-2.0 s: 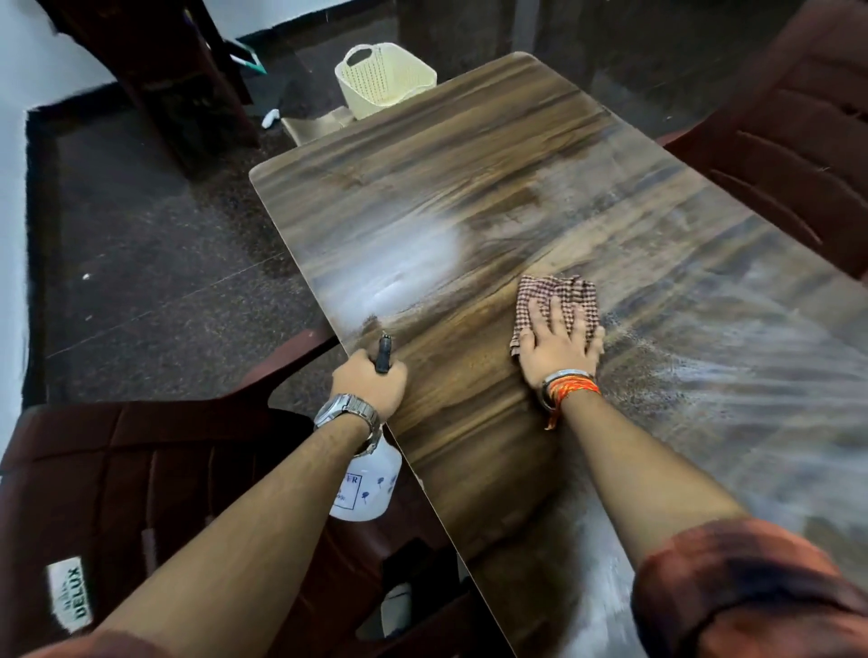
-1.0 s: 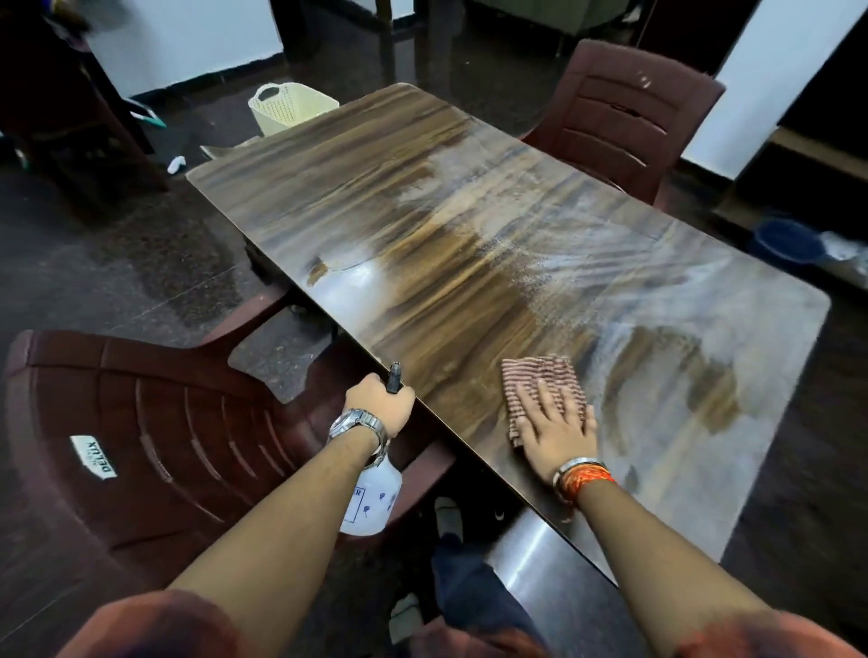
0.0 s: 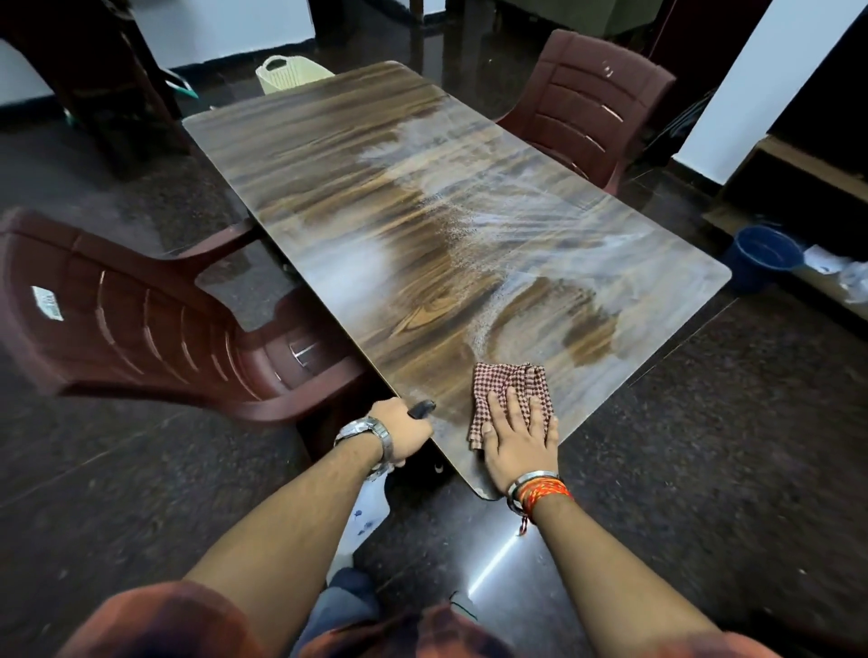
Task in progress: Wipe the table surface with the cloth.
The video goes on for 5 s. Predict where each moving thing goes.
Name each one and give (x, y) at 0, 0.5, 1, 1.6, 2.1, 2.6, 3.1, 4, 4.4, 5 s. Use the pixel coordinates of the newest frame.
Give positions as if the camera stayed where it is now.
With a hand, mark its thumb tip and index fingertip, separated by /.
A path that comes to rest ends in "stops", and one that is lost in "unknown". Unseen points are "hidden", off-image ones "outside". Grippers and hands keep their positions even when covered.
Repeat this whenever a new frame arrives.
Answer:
red and white checkered cloth: (511, 397) (460, 401) (451, 382) (464, 395) (491, 345) (464, 349) (468, 376) (571, 374) (518, 421) (537, 350)
white spray bottle with black nozzle: (369, 499) (335, 505) (343, 470) (369, 446) (414, 478) (444, 503) (455, 487) (619, 538) (611, 612) (551, 552)
left hand: (422, 424)/(411, 435) (383, 430)/(377, 433) (387, 384)/(380, 397) (411, 368)/(403, 381) (419, 389)/(418, 405) (430, 402)/(426, 419) (438, 388)/(429, 408) (554, 449)/(552, 471) (539, 501)/(525, 529) (500, 450)/(488, 469)
right hand: (491, 425)/(494, 391) (429, 441)/(433, 410) (425, 408)/(430, 378) (432, 433)/(437, 402) (478, 376)/(468, 345) (468, 385)/(445, 358) (474, 426)/(445, 396) (586, 422)/(555, 396) (538, 473)/(502, 449) (543, 380)/(518, 358)

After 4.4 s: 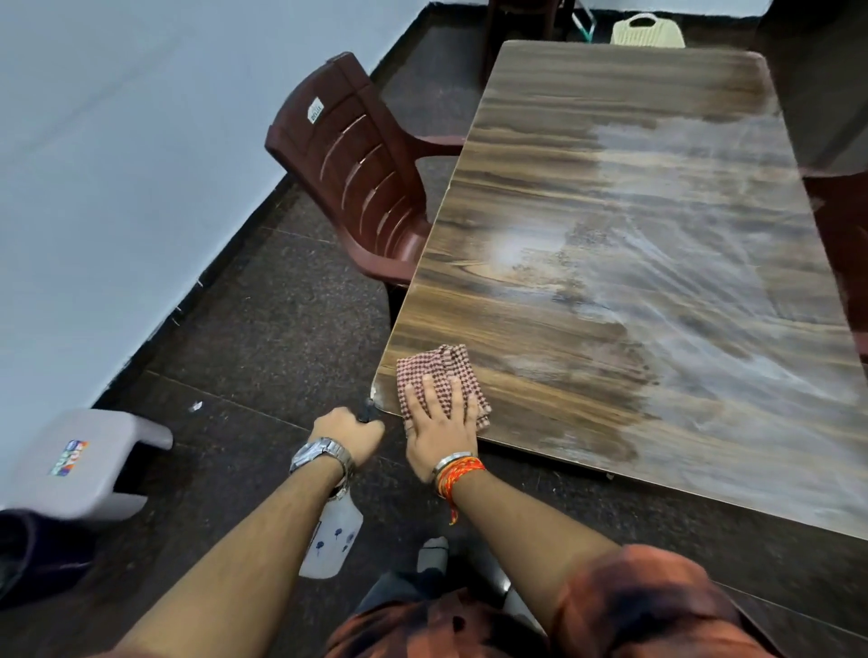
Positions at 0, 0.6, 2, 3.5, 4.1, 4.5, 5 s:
red and white checkered cloth: (441, 381) (522, 360) (761, 425) (630, 263) (642, 244) (598, 302) (645, 392)
white spray bottle with black nozzle: (335, 522) (352, 456) (514, 453) (455, 327) (463, 309) (495, 361) (542, 477)
left hand: (377, 421)/(360, 431) (394, 371)/(383, 378) (575, 384)/(561, 389) (501, 262)/(491, 274) (509, 248)/(501, 258) (542, 291)/(529, 302) (583, 390)/(570, 399)
right hand: (411, 420)/(411, 384) (498, 382)/(505, 353) (720, 442)/(733, 411) (596, 283)/(608, 261) (615, 261)/(626, 240) (581, 333)/(574, 305) (608, 432)/(610, 395)

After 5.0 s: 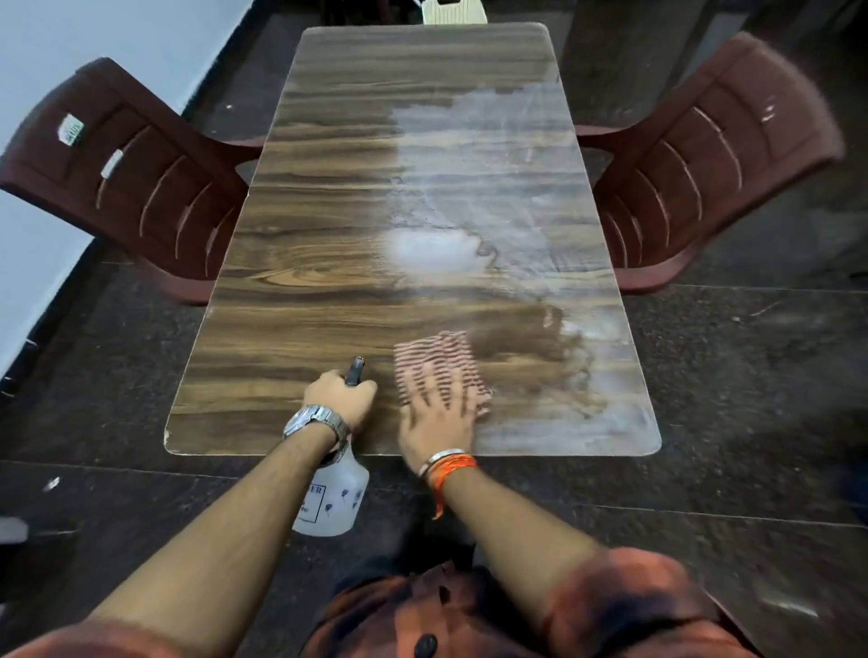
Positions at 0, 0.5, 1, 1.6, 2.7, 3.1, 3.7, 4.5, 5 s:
red and white checkered cloth: (439, 369) (586, 414) (396, 414) (620, 410) (595, 301) (543, 243) (565, 383) (602, 397) (528, 309)
white spray bottle with black nozzle: (335, 482) (316, 535) (287, 568) (387, 537) (533, 367) (542, 373) (663, 444) (760, 488) (654, 370)
left hand: (366, 384)/(361, 395) (363, 431)/(357, 442) (339, 457)/(336, 470) (435, 433)/(429, 450) (541, 282)/(522, 298) (509, 292)/(508, 308) (582, 380)/(573, 403) (664, 432)/(664, 443) (571, 313)/(587, 325)
right hand: (408, 417)/(412, 379) (547, 437)/(562, 406) (377, 457)/(374, 418) (589, 433)/(594, 397) (587, 334)/(573, 304) (536, 270)/(519, 248) (628, 421)/(587, 427) (653, 426)/(609, 431) (566, 337)/(535, 340)

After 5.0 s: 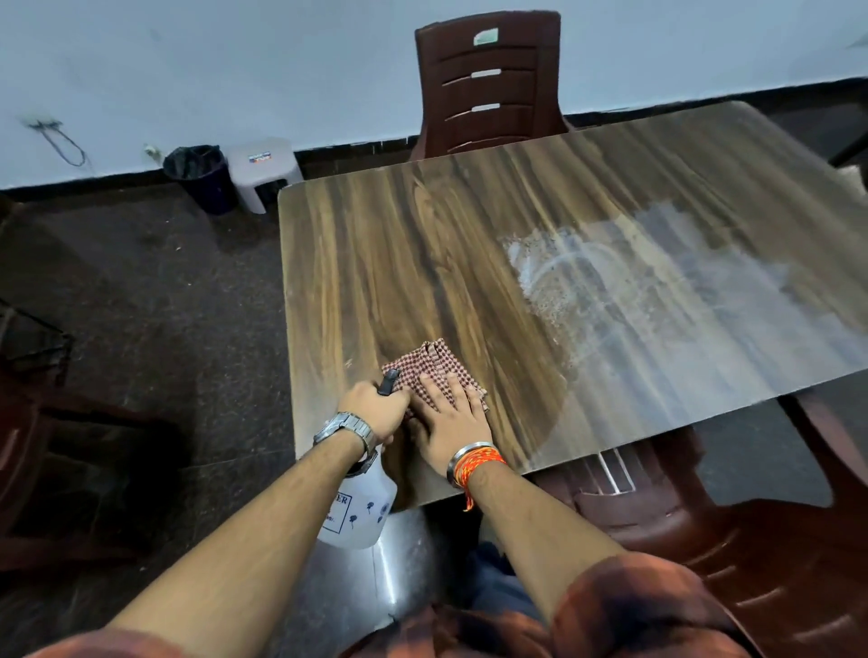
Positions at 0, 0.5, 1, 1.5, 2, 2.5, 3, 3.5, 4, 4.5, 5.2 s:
red and white checkered cloth: (434, 376) (514, 282) (532, 227) (661, 226) (620, 266) (542, 341) (522, 418) (546, 453) (532, 415) (593, 348) (520, 285)
white spray bottle with black nozzle: (362, 493) (449, 368) (485, 309) (502, 298) (507, 332) (488, 384) (439, 469) (512, 482) (499, 507) (464, 457) (442, 372)
left hand: (404, 389)/(399, 412) (481, 292)/(475, 308) (520, 250)/(510, 252) (539, 240)/(529, 249) (549, 271)/(540, 280) (535, 310)/(521, 323) (497, 385)/(484, 392) (581, 393)/(563, 406) (536, 402)/(518, 419) (490, 368)/(486, 383) (481, 300)/(471, 309)
right hand: (413, 420)/(408, 394) (498, 311)/(494, 287) (513, 248)/(510, 232) (625, 235)/(639, 219) (595, 287)/(602, 263) (521, 381)/(514, 352) (472, 477)/(477, 438) (507, 498)/(495, 463) (502, 482)/(495, 450) (565, 371)/(570, 344) (500, 316)/(499, 292)

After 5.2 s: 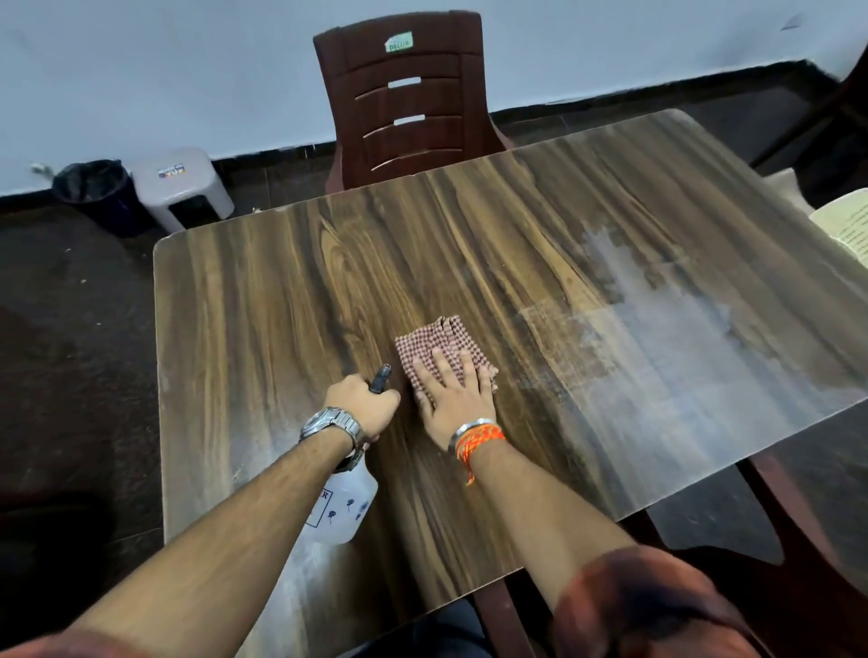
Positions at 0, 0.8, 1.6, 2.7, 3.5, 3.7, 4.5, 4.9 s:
red and white checkered cloth: (443, 354) (512, 410) (649, 595) outside (843, 379) (806, 377) (642, 401) (609, 425)
white spray bottle with black nozzle: (345, 491) (363, 566) outside outside outside outside (841, 535) (852, 553)
left hand: (390, 391)/(381, 399) (404, 449)/(398, 457) (607, 616)/(576, 604) outside/(858, 485) outside (855, 425)/(855, 442) (739, 472)/(752, 488) (745, 501)/(764, 513)
right hand: (421, 395)/(420, 361) (487, 457)/(486, 419) (673, 591)/(652, 569) outside (867, 399)/(822, 373) (825, 404)/(781, 385) (673, 433)/(629, 426) (642, 461)/(606, 462)

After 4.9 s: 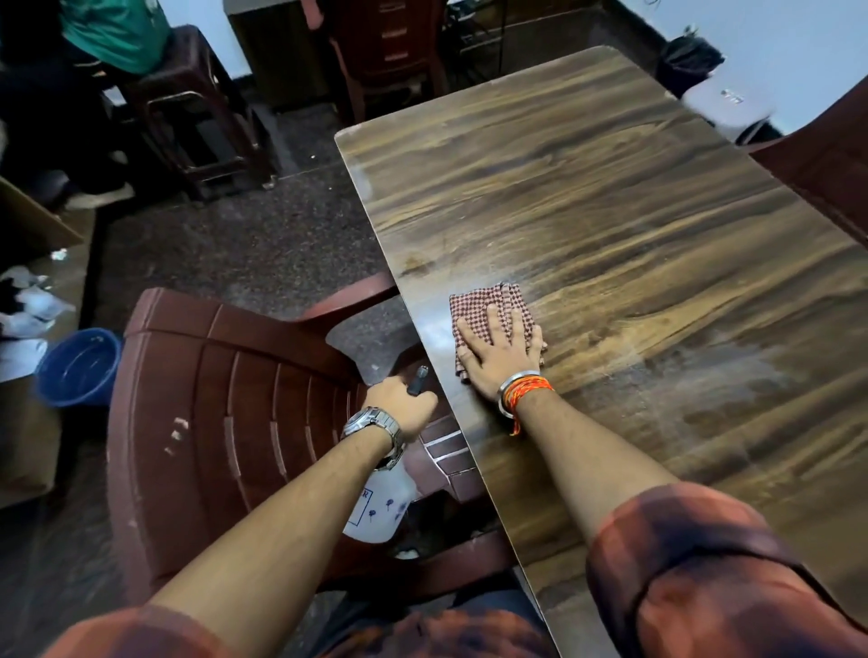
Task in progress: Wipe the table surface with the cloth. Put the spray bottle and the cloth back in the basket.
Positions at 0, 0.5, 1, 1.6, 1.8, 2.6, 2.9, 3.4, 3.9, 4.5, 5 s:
red and white checkered cloth: (492, 322) (505, 411) (543, 404) (728, 340) (793, 365) (711, 447) (605, 491) (678, 631) outside outside outside
white spray bottle with black nozzle: (384, 491) (406, 507) (450, 475) (508, 437) (525, 439) (539, 485) (518, 512) (479, 563) outside outside outside
left hand: (427, 396)/(418, 412) (464, 416)/(456, 432) (515, 394)/(505, 405) (570, 366)/(560, 374) (593, 371)/(582, 375) (626, 419)/(612, 423) (613, 451)/(596, 456) (587, 514)/(566, 508) outside/(676, 645) outside outside
right hand: (463, 350)/(460, 322) (480, 462)/(468, 424) (517, 440)/(512, 405) (691, 355)/(702, 327) (739, 370)/(760, 350) (643, 460)/(659, 436) (558, 529)/(567, 487) (618, 634)/(640, 601) outside outside outside

